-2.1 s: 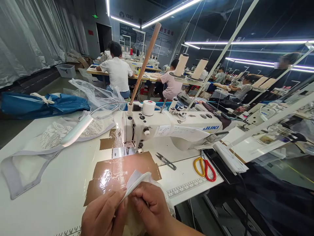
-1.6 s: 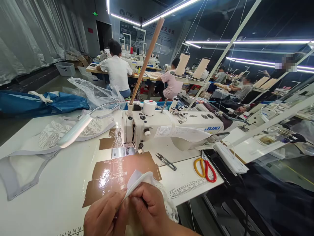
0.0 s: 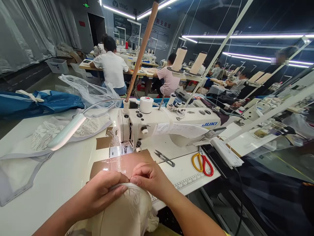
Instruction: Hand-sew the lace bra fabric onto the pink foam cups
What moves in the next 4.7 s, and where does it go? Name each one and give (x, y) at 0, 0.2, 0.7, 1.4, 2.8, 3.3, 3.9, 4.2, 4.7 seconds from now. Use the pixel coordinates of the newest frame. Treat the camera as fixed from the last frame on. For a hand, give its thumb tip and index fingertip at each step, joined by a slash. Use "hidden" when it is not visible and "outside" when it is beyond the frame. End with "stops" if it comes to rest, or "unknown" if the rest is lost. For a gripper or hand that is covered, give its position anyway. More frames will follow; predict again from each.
white lace bra with pink foam cup: (125, 211) (123, 207) (121, 204) (119, 209) hidden hidden (111, 205) (112, 200) (109, 205)
sewing needle with white thread: (130, 179) (130, 178) (128, 176) (126, 181) hidden hidden (137, 180) (161, 156) (183, 149)
left hand: (123, 184)/(128, 190) (124, 181)/(126, 187) (124, 178)/(124, 187) (125, 187)/(122, 194) unknown

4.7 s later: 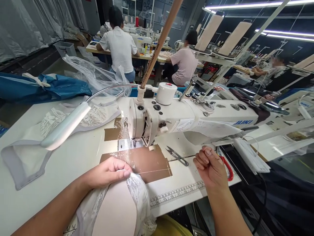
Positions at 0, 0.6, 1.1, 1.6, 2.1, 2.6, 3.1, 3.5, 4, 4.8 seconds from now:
white lace bra with pink foam cup: (118, 206) (117, 207) (116, 208) (120, 208) (141, 206) (142, 207) (140, 211) (121, 215) stops
sewing needle with white thread: (204, 151) (208, 149) (208, 150) (193, 154) (147, 191) (146, 193) (145, 192) (140, 190) stops
left hand: (131, 171)/(129, 181) (131, 172)/(124, 182) (131, 176)/(124, 185) (129, 181)/(123, 189) (128, 196)/(134, 195) (127, 203)/(139, 196) (130, 193)/(143, 190) (137, 189)/(127, 202) (137, 189)/(125, 196) (138, 188)/(127, 197)
right hand: (205, 149)/(204, 151) (209, 148)/(208, 148) (209, 149)/(207, 149) (195, 155)/(193, 154) (153, 194)/(146, 194) (154, 200)/(146, 200) (152, 194)/(146, 196) (144, 190)/(143, 195) (144, 192)/(141, 197) (142, 194)/(141, 197)

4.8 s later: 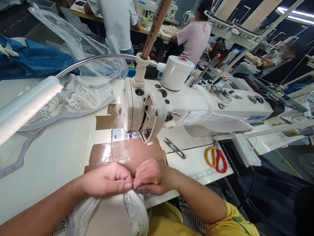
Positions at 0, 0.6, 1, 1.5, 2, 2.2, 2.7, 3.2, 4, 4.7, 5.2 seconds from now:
white lace bra with pink foam cup: (112, 215) (111, 216) (111, 214) (110, 215) (110, 215) (110, 216) (110, 215) (116, 206) (124, 205) (131, 215) (131, 186)
sewing needle with white thread: (134, 187) (132, 186) (132, 186) (131, 187) (131, 187) (131, 187) (131, 187) (130, 172) (125, 166) (137, 186) hidden
left hand: (132, 186)/(120, 193) (130, 187)/(119, 193) (130, 186)/(119, 192) (128, 187)/(119, 195) (129, 187)/(119, 194) (129, 188)/(117, 194) (129, 188)/(118, 194) (129, 170)/(120, 179) (128, 166)/(127, 176) (129, 162)/(129, 170) (121, 152)/(127, 152)
right hand: (136, 191)/(136, 192) (138, 189)/(135, 193) (135, 191)/(135, 193) (136, 192)/(135, 193) (134, 194)/(135, 194) (136, 193)/(134, 193) (134, 194)/(135, 195) (133, 173)/(132, 175) (133, 175)/(128, 177) (153, 211)/(146, 212) unknown

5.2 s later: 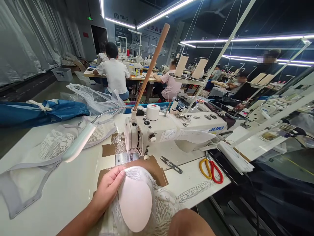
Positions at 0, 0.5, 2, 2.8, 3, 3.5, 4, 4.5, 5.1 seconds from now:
white lace bra with pink foam cup: (135, 202) (135, 201) (133, 194) (132, 194) (132, 195) (131, 196) (137, 206) (148, 229) (150, 235)
left hand: (125, 170)/(130, 171) (127, 170)/(130, 168) (127, 170)/(132, 175) (127, 170)/(131, 175) (127, 170)/(131, 176) (126, 172)/(130, 176) (129, 188)/(132, 182) (133, 214)/(139, 205) (134, 214)/(141, 208)

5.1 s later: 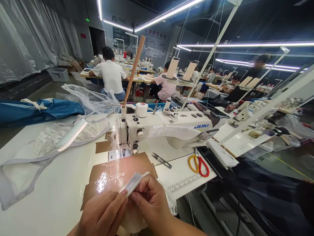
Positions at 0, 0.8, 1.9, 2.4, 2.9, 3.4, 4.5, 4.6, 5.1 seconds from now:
white lace bra with pink foam cup: (133, 215) (122, 205) (110, 205) (110, 206) (109, 206) (115, 209) (129, 205) (129, 206) (123, 208)
sewing needle with white thread: hidden (128, 174) (169, 147) (172, 147) (175, 147) (164, 158) (133, 191) (133, 192) (133, 189)
left hand: (121, 199)/(127, 193) (125, 178)/(128, 184) (120, 176)/(119, 187) (119, 177)/(117, 188) (119, 179)/(112, 189) (120, 189)/(112, 196) (121, 195)/(125, 195) (120, 197)/(125, 196) (123, 193)/(132, 193)
right hand: (133, 193)/(141, 194) (129, 172)/(132, 177) (169, 147)/(169, 150) (172, 147)/(172, 148) (176, 147)/(175, 148) unknown

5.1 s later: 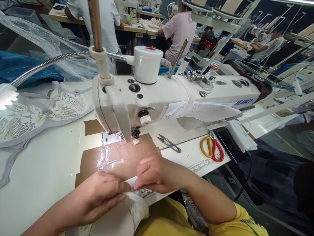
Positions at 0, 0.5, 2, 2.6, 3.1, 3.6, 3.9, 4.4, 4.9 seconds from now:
white lace bra with pink foam cup: (120, 216) (109, 220) (106, 221) (107, 220) (107, 221) (109, 216) (108, 213) (113, 209) (116, 206)
sewing needle with white thread: (133, 188) (129, 188) (127, 188) (128, 187) (128, 188) (127, 182) (128, 178) (126, 174) (124, 173)
left hand: (121, 193)/(132, 193) (123, 190)/(118, 202) (121, 189)/(115, 199) (124, 187)/(113, 197) (123, 189)/(113, 199) (123, 183)/(115, 192) (120, 187)/(118, 192) (121, 180)/(121, 187) (122, 175)/(121, 184)
right hand: (139, 189)/(136, 193) (132, 193)/(132, 194) (132, 190)/(130, 193) (129, 193)/(130, 192) (132, 188)/(130, 193) (127, 186)/(131, 187) (130, 181)/(130, 182) (128, 175)/(129, 177) (128, 174)/(127, 175)

